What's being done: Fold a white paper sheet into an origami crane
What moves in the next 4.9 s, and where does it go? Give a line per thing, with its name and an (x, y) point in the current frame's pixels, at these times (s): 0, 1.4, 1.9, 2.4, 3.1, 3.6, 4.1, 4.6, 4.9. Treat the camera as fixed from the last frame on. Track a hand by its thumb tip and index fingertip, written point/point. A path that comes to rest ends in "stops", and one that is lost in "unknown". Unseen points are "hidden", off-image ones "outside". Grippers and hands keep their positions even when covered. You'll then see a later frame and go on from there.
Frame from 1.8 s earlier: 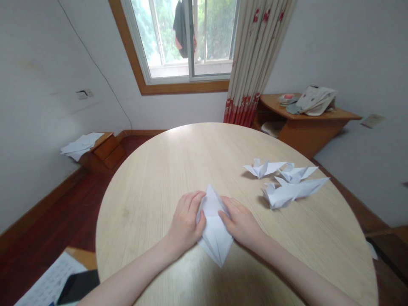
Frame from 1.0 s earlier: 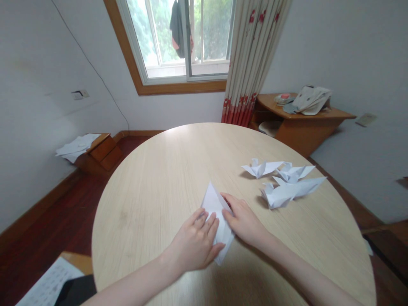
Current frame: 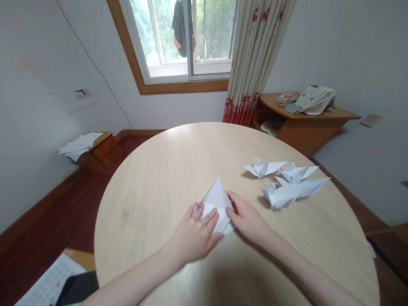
left hand: (223, 235)/(219, 216) (211, 220)/(208, 219) (205, 214)/(199, 215) (207, 213)/(201, 214) (208, 216)/(199, 217) (201, 215)/(206, 212) (205, 227)/(220, 225) (221, 243)/(222, 230) (224, 244)/(224, 224)
right hand: (229, 208)/(219, 195) (216, 220)/(219, 218) (218, 214)/(223, 219) (218, 209)/(223, 216) (218, 210)/(221, 215) (221, 209)/(221, 210) (225, 202)/(222, 200) (228, 203)/(224, 182) (231, 206)/(224, 183)

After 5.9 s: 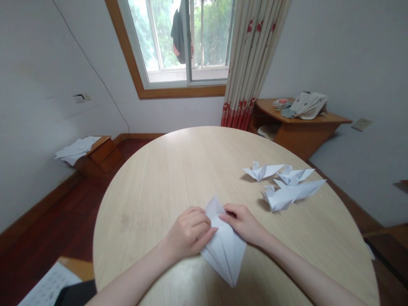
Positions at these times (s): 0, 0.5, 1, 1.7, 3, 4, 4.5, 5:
white folded origami paper: (222, 241) (231, 261) (232, 266) (231, 265) (231, 253) (215, 223) stops
left hand: (214, 228)/(213, 236) (213, 223)/(202, 199) (212, 216)/(207, 216) (200, 201)/(203, 197) (213, 233)/(221, 224) (214, 227)/(207, 230) (213, 225)/(206, 224) (211, 222)/(204, 222)
right hand: (220, 214)/(230, 222) (214, 226)/(228, 235) (214, 232)/(230, 237) (215, 229)/(230, 237) (218, 223)/(218, 224) (222, 213)/(222, 223) (217, 222)/(221, 226) (218, 219)/(225, 221)

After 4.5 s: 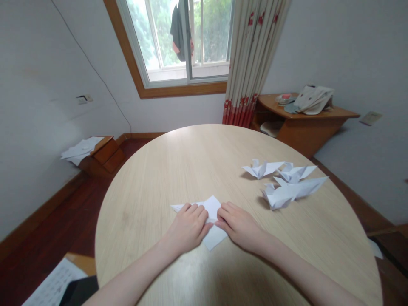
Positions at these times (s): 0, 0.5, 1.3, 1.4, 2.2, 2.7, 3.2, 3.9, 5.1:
white folded origami paper: (212, 221) (212, 219) (213, 219) (214, 219) (206, 213) (204, 210) (207, 205) stops
left hand: (211, 222)/(204, 222) (210, 220)/(203, 220) (209, 219)/(201, 220) (209, 219)/(201, 221) (200, 209)/(198, 216) (199, 209)/(194, 215) (197, 207)/(194, 213) (202, 213)/(194, 214) (185, 220)/(183, 218)
right hand: (216, 220)/(220, 224) (217, 217)/(224, 218) (232, 210)/(239, 213) (232, 209)/(240, 212) (222, 225)/(208, 211) (207, 250)/(204, 212) (212, 234)/(209, 208) (209, 245)/(209, 209) (213, 244)/(205, 212)

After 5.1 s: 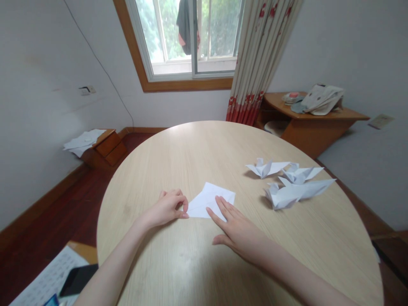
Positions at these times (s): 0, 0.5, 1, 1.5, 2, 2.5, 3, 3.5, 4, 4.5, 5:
white folded origami paper: (208, 201) (208, 201) (211, 200) (215, 203) (214, 211) (214, 212) (214, 211) (214, 213) (216, 214) stops
left hand: (187, 215)/(185, 213) (199, 212)/(189, 208) (210, 220)/(205, 214) (210, 213)/(208, 215) (209, 214)/(206, 220) (210, 217)/(204, 221) (211, 217)/(203, 219) (210, 221)/(202, 215) (205, 224)/(197, 215) (203, 216)/(200, 212) (202, 211)/(211, 215)
right hand: (214, 240)/(207, 209) (214, 234)/(207, 211) (215, 222)/(209, 208) (221, 212)/(214, 214) (216, 213)/(217, 219) (217, 211)/(216, 218) (216, 212)/(217, 216) (217, 215)/(219, 214) (224, 217)/(226, 212) (227, 216)/(226, 213) (225, 214)/(214, 203)

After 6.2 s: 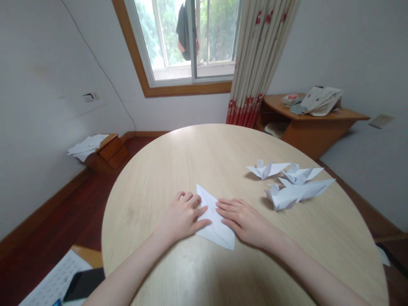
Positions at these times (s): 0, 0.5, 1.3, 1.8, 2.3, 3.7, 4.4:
left hand: (211, 222)/(207, 211) (205, 215)/(208, 205) (205, 211)/(206, 215) (207, 223)/(211, 215) (200, 217)/(209, 215) (209, 212)/(205, 218) (209, 213)/(205, 218)
right hand: (223, 219)/(213, 212) (229, 220)/(215, 223) (224, 217)/(206, 206) (225, 216)/(211, 207) (225, 216)/(213, 214) (216, 211)/(220, 216) (217, 212)/(220, 215)

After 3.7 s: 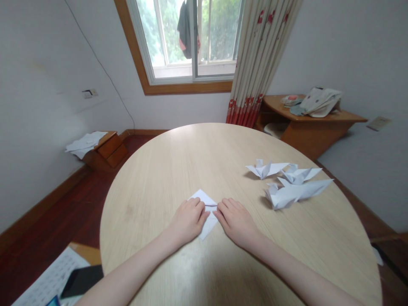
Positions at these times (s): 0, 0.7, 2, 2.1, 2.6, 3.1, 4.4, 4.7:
left hand: (208, 211)/(204, 216) (208, 212)/(203, 216) (204, 215)/(213, 204) (204, 215)/(214, 206) (204, 214)/(212, 210) (201, 219)/(211, 212) (200, 211)/(208, 210) (204, 210)/(210, 212)
right hand: (215, 210)/(219, 215) (216, 211)/(218, 214) (227, 215)/(231, 215) (227, 214)/(230, 214) (221, 212)/(213, 209) (220, 211)/(211, 207) (223, 213)/(211, 210) (223, 211)/(212, 211)

